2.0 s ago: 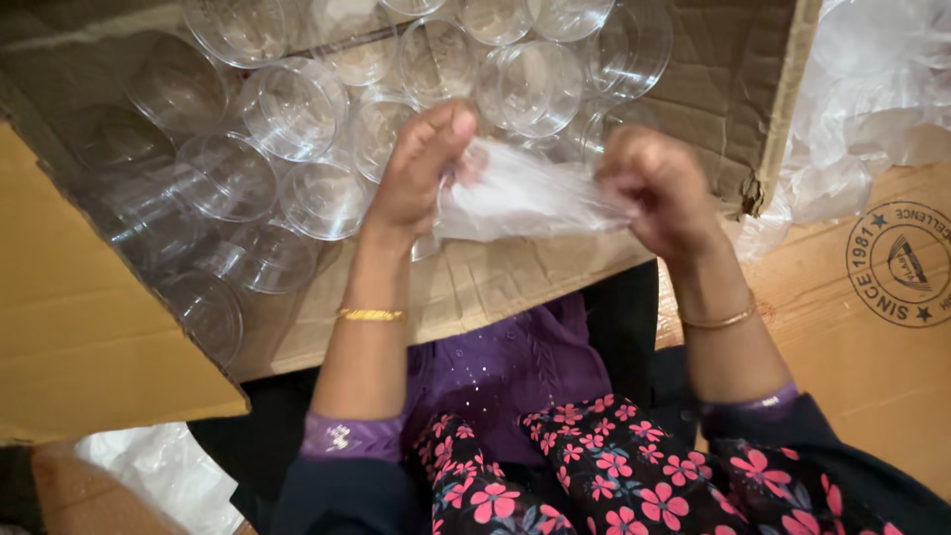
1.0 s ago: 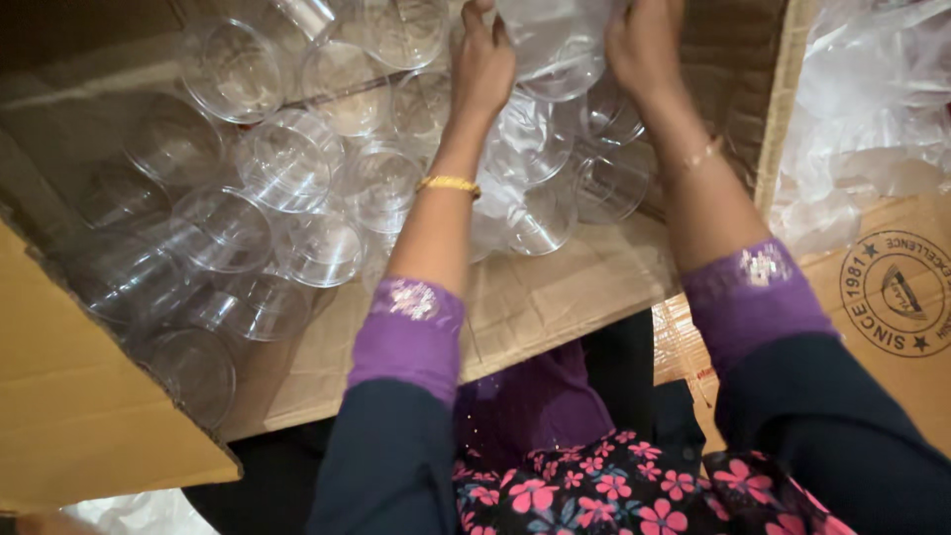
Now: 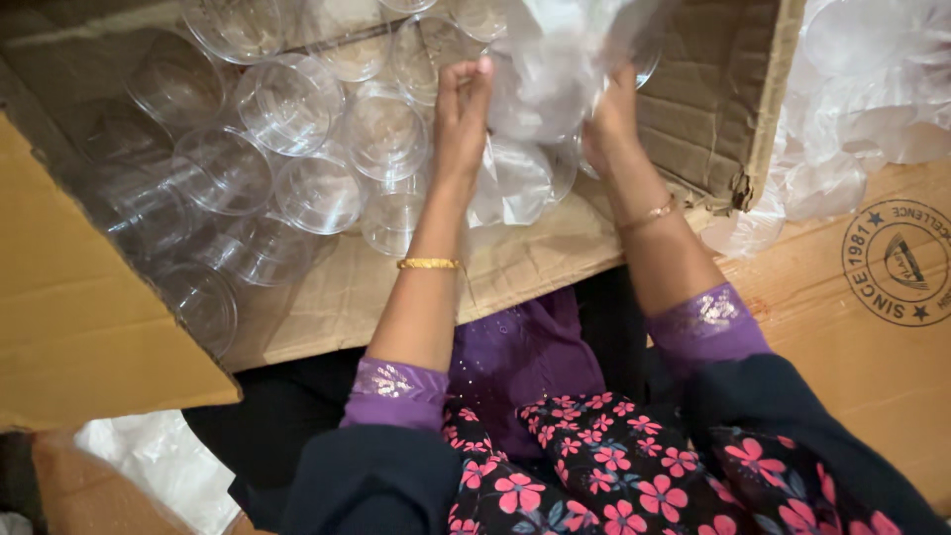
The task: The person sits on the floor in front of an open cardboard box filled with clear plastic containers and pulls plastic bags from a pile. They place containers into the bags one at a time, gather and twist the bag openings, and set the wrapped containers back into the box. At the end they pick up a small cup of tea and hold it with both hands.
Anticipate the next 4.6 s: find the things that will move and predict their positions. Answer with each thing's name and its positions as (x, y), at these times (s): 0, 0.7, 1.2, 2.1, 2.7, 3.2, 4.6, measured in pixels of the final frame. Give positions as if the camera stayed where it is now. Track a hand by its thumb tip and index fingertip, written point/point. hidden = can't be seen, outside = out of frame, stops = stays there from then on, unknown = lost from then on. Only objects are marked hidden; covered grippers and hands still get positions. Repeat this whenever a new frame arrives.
thin clear plastic bag: (557, 62) (554, 184) (722, 113) hidden hidden hidden hidden
clear round plastic container: (542, 89) (527, 184) (696, 144) hidden hidden hidden hidden
thin clear plastic bag: hidden hidden (506, 188) (517, 158) (509, 174) (608, 279) (506, 251)
clear round plastic container: hidden (487, 91) (487, 91) (487, 91) (487, 91) (487, 91) (502, 266)
left hand: (476, 58)/(477, 68) (482, 122)/(477, 128) (531, 132)/(513, 124) (492, 116)/(492, 114) (494, 163)/(509, 155) (459, 232)/(453, 237) (520, 115)/(530, 125)
right hand: (577, 63)/(577, 42) (555, 159)/(529, 132) (793, 146)/(758, 106) (541, 151)/(544, 149) (558, 169)/(545, 166) (705, 229)/(678, 234) (569, 154)/(522, 179)

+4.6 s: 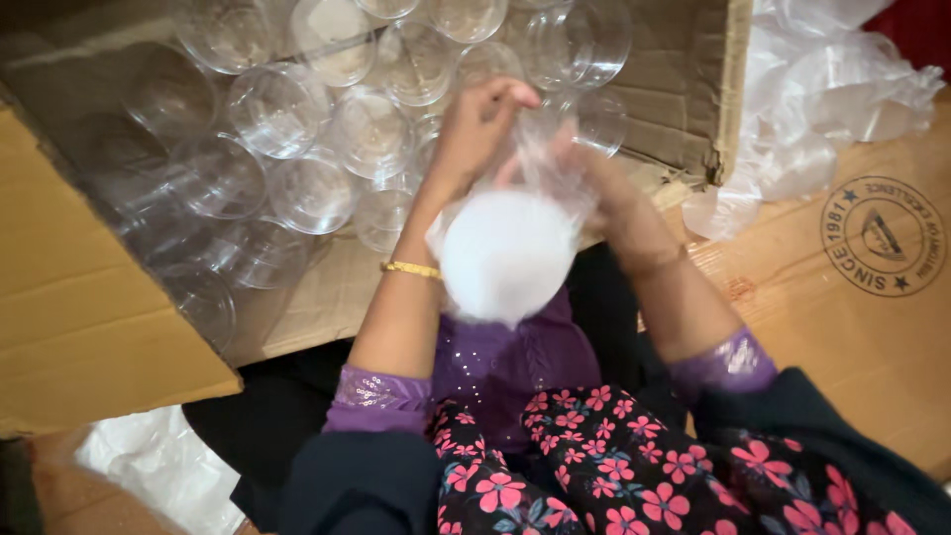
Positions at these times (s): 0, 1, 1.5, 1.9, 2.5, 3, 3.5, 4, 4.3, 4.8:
thin clear plastic bag: hidden (535, 145) (550, 189) (477, 181) (413, 117) (475, 132) (586, 260) (735, 199) hidden hidden
clear round plastic container: hidden (440, 154) (440, 154) (440, 154) (440, 154) (436, 134) (591, 259) (738, 196) hidden hidden
left hand: (521, 100)/(530, 111) (544, 122)/(537, 70) (519, 217)/(522, 220) (358, 149)/(361, 169) (344, 124)/(338, 97) (388, 109)/(404, 108) (548, 126)/(542, 144) (574, 227)/(574, 221) (580, 238)/(585, 228) (601, 218)/(602, 205)
right hand: (573, 136)/(526, 164) (551, 138)/(547, 126) (577, 200)/(579, 214) (605, 90)/(562, 121) (431, 67)/(428, 82) (464, 87)/(461, 83) (635, 178)/(600, 169) (757, 218)/(741, 193) (720, 52)/(699, 49) (757, 259)/(744, 253)

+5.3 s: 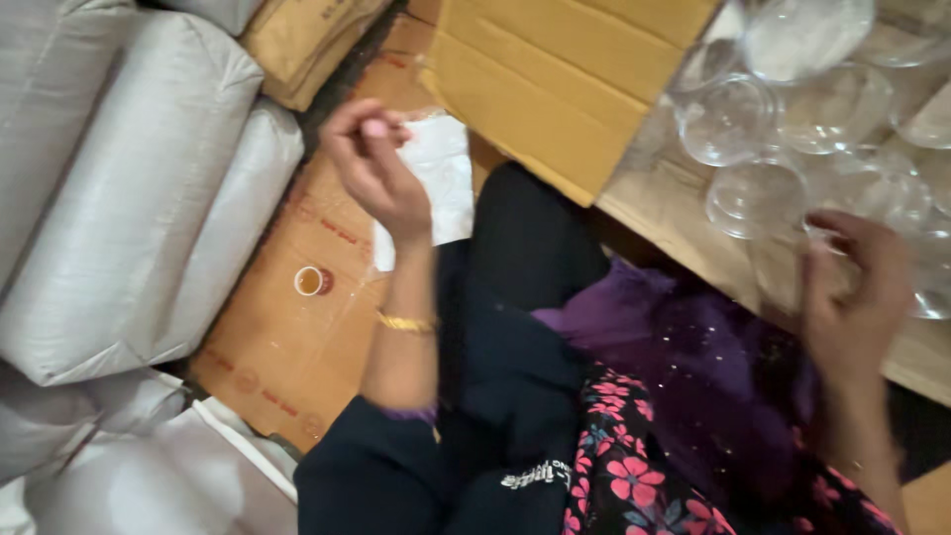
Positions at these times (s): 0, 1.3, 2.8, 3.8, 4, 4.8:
bunch of translucent white plastic bags: (428, 186) (412, 160) (524, 158) (543, 140) (540, 150) (517, 159)
clear round plastic container: hidden hidden (596, 7) (633, 19) hidden hidden
clear round plastic container: hidden hidden hidden (559, 14) (560, 32) (568, 47)
left hand: (399, 126)/(405, 113) (404, 121)/(392, 90) (552, 137)/(562, 110) (528, 91)/(516, 52) (534, 117)/(540, 72) (519, 120)/(536, 80)
right hand: (813, 250)/(816, 240) (680, 232)/(682, 201) (705, 124)/(680, 114) (561, 26)/outside (581, 39)/outside (903, 98)/outside

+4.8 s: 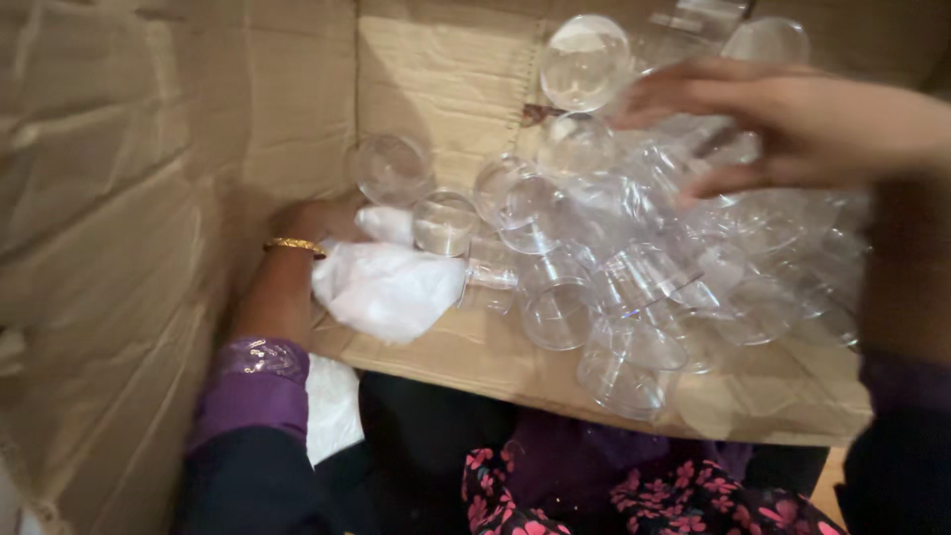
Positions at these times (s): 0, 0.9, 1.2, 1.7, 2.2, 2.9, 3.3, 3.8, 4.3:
bunch of translucent white plastic bags: (386, 282) (363, 264) (383, 271) (314, 236) (659, 361) (748, 377) (751, 477) (757, 510) (800, 408)
clear round plastic container: hidden (812, 303) (770, 272) hidden hidden hidden hidden hidden hidden
left hand: (373, 250)/(374, 203) (352, 206)/(368, 171) (381, 208)/(364, 187) (301, 223)/(336, 187) (636, 296)/(715, 231) (703, 347)/(724, 304) (710, 454)/(770, 380) (691, 447)/(863, 474) (631, 447)/(639, 377)
right hand: (686, 200)/(622, 119) (787, 315)/(766, 251) (466, 239)/(439, 219) (477, 221)/(452, 155) (774, 337)/(777, 275) (697, 470)/(705, 466) (742, 533)/(909, 498) (724, 450)/(730, 371) (841, 439)/(831, 409)

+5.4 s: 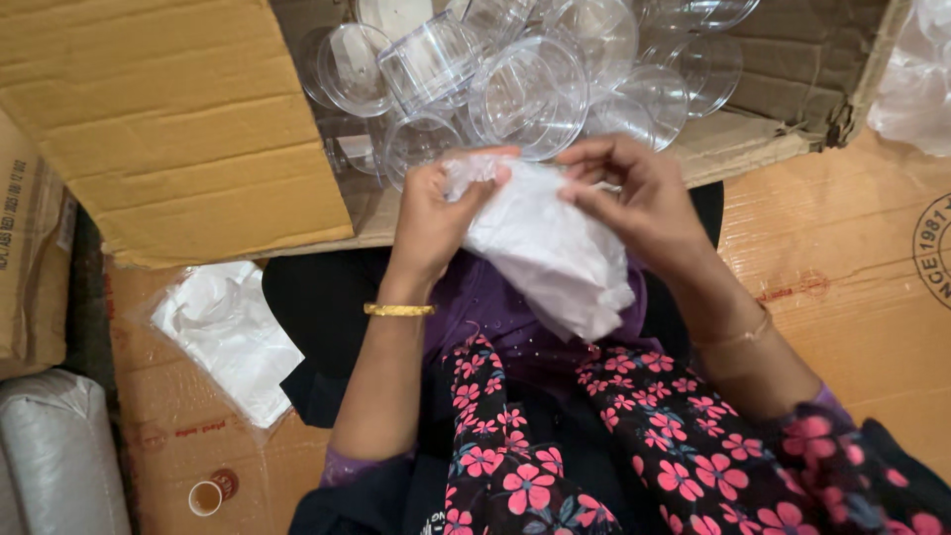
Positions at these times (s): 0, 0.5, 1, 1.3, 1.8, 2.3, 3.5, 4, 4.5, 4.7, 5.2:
bunch of translucent white plastic bags: (547, 245) (530, 234) (504, 259) (468, 216) (548, 251) (570, 284) (640, 219) (624, 228) (606, 240) (602, 235) (594, 245)
thin clear plastic bag: hidden (537, 190) (564, 208) (558, 143) (631, 203) (660, 227) hidden hidden hidden hidden hidden
clear round plastic container: (528, 98) (528, 98) (528, 98) (569, 130) (626, 174) (656, 221) hidden hidden hidden hidden hidden
left hand: (503, 176)/(509, 156) (497, 143)/(498, 144) (464, 148)/(456, 176) (466, 73)/(444, 80) (553, 137)/(563, 128) (597, 162)/(593, 160) (599, 84)/(616, 114) (614, 133)/(604, 146) (612, 157)/(620, 147) (603, 151)/(605, 161) (556, 140)/(538, 161)
right hand: (566, 195)/(562, 168) (581, 163)/(578, 158) (726, 120)/(681, 180) (614, 44)/(617, 41) (686, 134)/(685, 135) (750, 153)/(686, 154) (765, 79)/(778, 37) (660, 144)/(654, 141) (663, 159)/(659, 135) (640, 164)/(633, 154) (807, 163)/(762, 171)

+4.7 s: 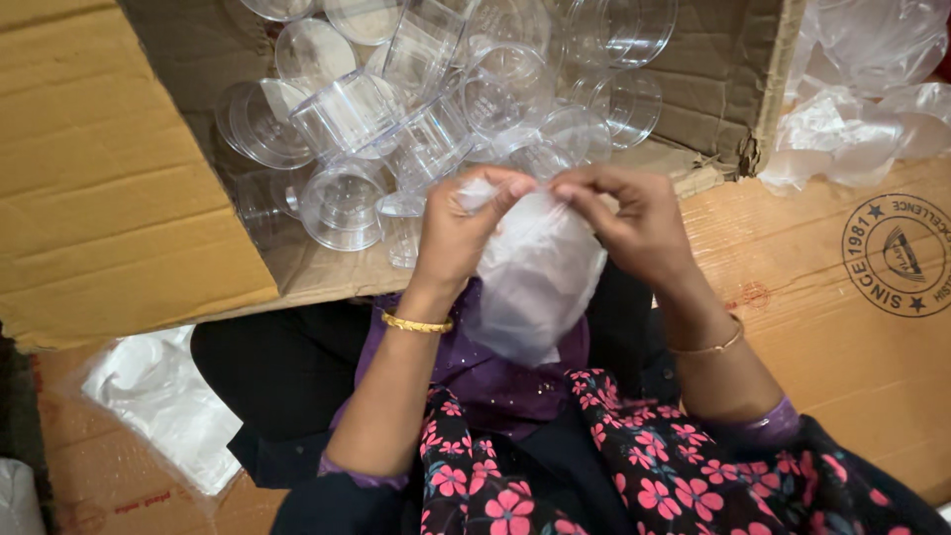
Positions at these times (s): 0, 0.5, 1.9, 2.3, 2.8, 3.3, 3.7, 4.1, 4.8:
bunch of translucent white plastic bags: (535, 270) (524, 283) (545, 280) (546, 296) (503, 309) (497, 305) (414, 301) (337, 349) (438, 284)
left hand: (524, 189)/(530, 198) (476, 181)/(463, 202) (564, 166)/(573, 196) (556, 194)/(564, 192) (514, 213)/(510, 228) (482, 267)/(480, 275) (449, 319)/(439, 318) (389, 344)/(386, 352) (433, 208)/(442, 203)
right hand: (565, 199)/(558, 188) (714, 193)/(675, 203) (800, 150)/(798, 160) (584, 212)/(577, 198) (738, 197)/(749, 195) (792, 78)/(853, 34) (914, 76)/(888, 91) outside (475, 219)/(470, 216)

